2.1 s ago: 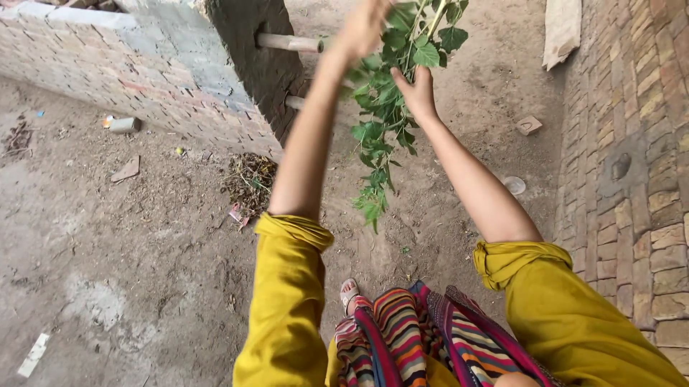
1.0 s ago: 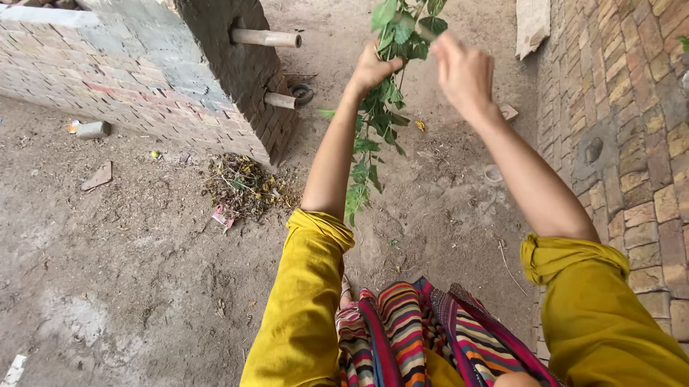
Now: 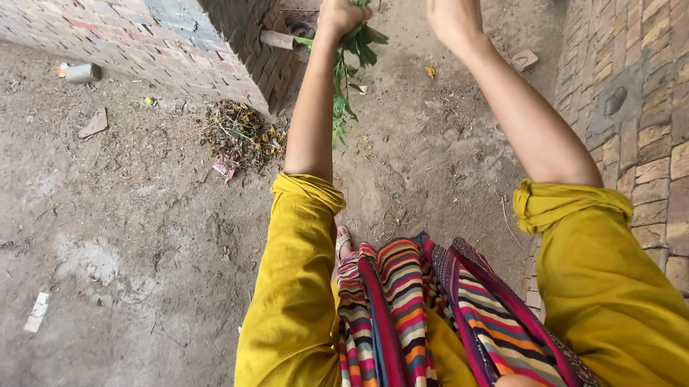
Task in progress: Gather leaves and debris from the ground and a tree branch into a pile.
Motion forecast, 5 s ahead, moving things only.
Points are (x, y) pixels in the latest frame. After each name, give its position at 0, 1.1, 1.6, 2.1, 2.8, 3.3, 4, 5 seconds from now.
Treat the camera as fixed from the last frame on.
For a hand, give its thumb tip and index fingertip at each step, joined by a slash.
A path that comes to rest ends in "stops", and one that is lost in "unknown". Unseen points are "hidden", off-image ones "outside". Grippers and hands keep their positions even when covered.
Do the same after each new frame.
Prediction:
leafy green branch: (350, 54) (356, 8) (357, 4) (344, 36) outside outside (353, 29) (381, 82)
long pale stick: hidden hidden hidden hidden (326, 7) outside outside (343, 9)
left hand: (369, 11)/(354, 1) (369, 21)/(358, 17) (374, 28)/(355, 13) outside (392, 3)/outside (391, 12)/outside (332, 46)/(328, 49) outside

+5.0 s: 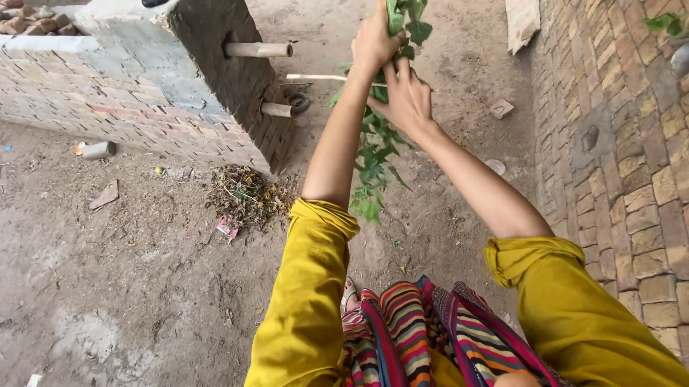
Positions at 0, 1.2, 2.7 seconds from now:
leafy green branch: (377, 134) (348, 98) (343, 98)
long pale stick: (339, 78) (386, 30) (400, 98)
left hand: (401, 33)/outside (360, 66)/(350, 28) (346, 63)/(339, 64)
right hand: (372, 95)/(397, 63) (418, 44)/(416, 48) (420, 89)/(412, 95)

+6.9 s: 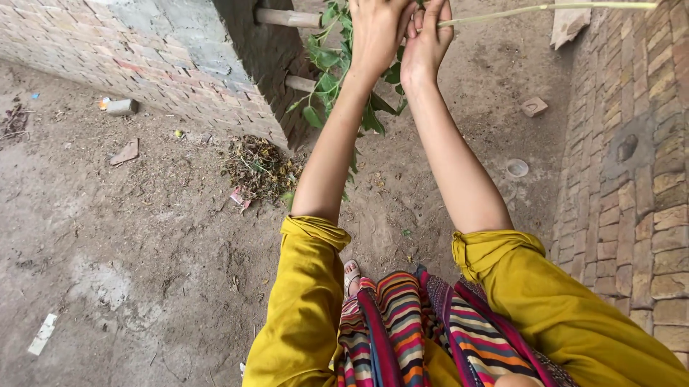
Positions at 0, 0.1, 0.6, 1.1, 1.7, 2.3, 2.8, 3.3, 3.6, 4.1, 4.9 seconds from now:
leafy green branch: (344, 81) (349, 81) (391, 100) (389, 103) (387, 104) (371, 100) (374, 100) (333, 85) (352, 88) (367, 95) (363, 98)
long pale stick: (538, 9) (490, 13) (450, 69) (486, 32) (476, 41) (465, 59) (485, 113) (498, 145) (489, 115) (461, 25) (471, 13)
right hand: outside (443, 0)/outside (443, 31)/(444, 36) (450, 34)/(447, 41) (443, 40)/(447, 41) (433, 25)/(439, 35) (440, 38)/(438, 45) (451, 151)/(447, 153) (392, 115)/(391, 113) (410, 46)/(419, 34) (423, 16)/(417, 19)

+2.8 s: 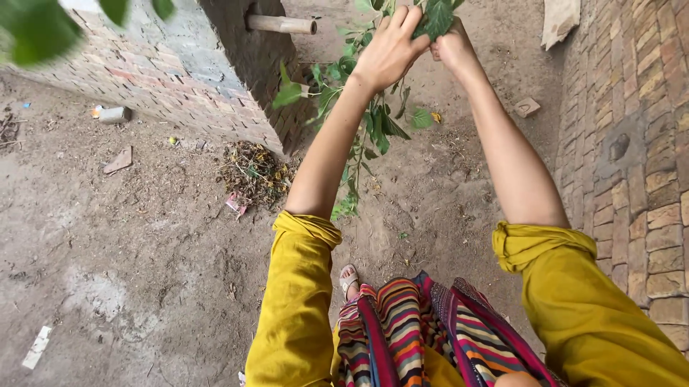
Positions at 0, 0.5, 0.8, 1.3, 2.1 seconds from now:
leafy green branch: (371, 102) (330, 89) (349, 91) (364, 98) (360, 101)
long pale stick: (482, 112) (496, 143) (486, 114) (455, 26) (465, 13)
left hand: (411, 43)/(419, 39) (380, 10)/(382, 12) (404, 22)/(405, 6) (386, 39)/(408, 11) (384, 30)/(408, 4)
right hand: (435, 39)/(432, 46) (450, 150)/(445, 153) (390, 117)/(388, 115) (406, 48)/(414, 35) (417, 18)/(412, 21)

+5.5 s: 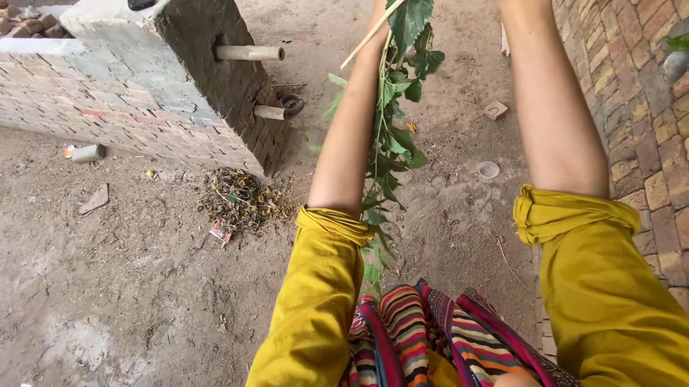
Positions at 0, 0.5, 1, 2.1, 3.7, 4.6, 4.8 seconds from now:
leafy green branch: hidden (409, 118) (423, 139) (362, 120) hidden hidden hidden
long pale stick: hidden hidden hidden (305, 80) hidden (192, 171) (198, 171)
thin dry twig: hidden hidden hidden (295, 96) (187, 179) (207, 186) (208, 191)

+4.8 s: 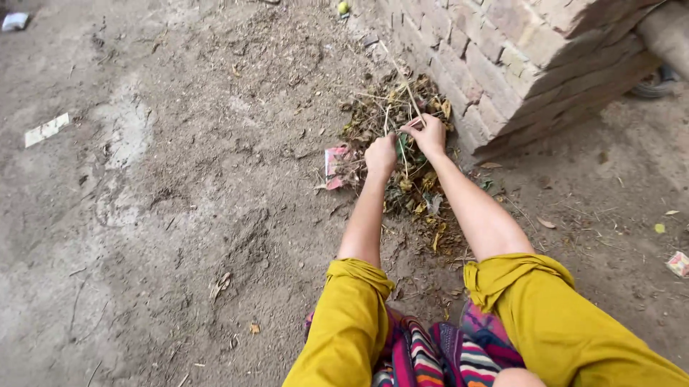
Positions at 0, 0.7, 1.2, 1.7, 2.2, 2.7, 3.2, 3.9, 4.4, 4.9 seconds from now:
long pale stick: (407, 88) (369, 125) (379, 132) (366, 136) (445, 125) (426, 127) (398, 107) (397, 106) (431, 129) (432, 106)
thin dry twig: (388, 121) (386, 145) (388, 149) (390, 153) (403, 159) (390, 159) (390, 152) (398, 149) (414, 160) (406, 159)
left hand: (395, 138)/(395, 139) (380, 148)/(378, 152) (388, 148)/(381, 153) (390, 153)/(376, 168) (397, 157)/(391, 171) (380, 153)/(389, 162) (390, 150)/(396, 158) (396, 153)/(395, 152) (413, 161)/(410, 156) (394, 164)/(397, 169)
right hand: (402, 128)/(411, 126) (391, 147)/(393, 149) (390, 151)/(394, 154) (391, 154)/(398, 153) (405, 144)/(403, 148) (401, 153)/(397, 156) (394, 148)/(391, 146) (400, 146)/(396, 146) (416, 153)/(409, 155) (424, 145)/(419, 147)

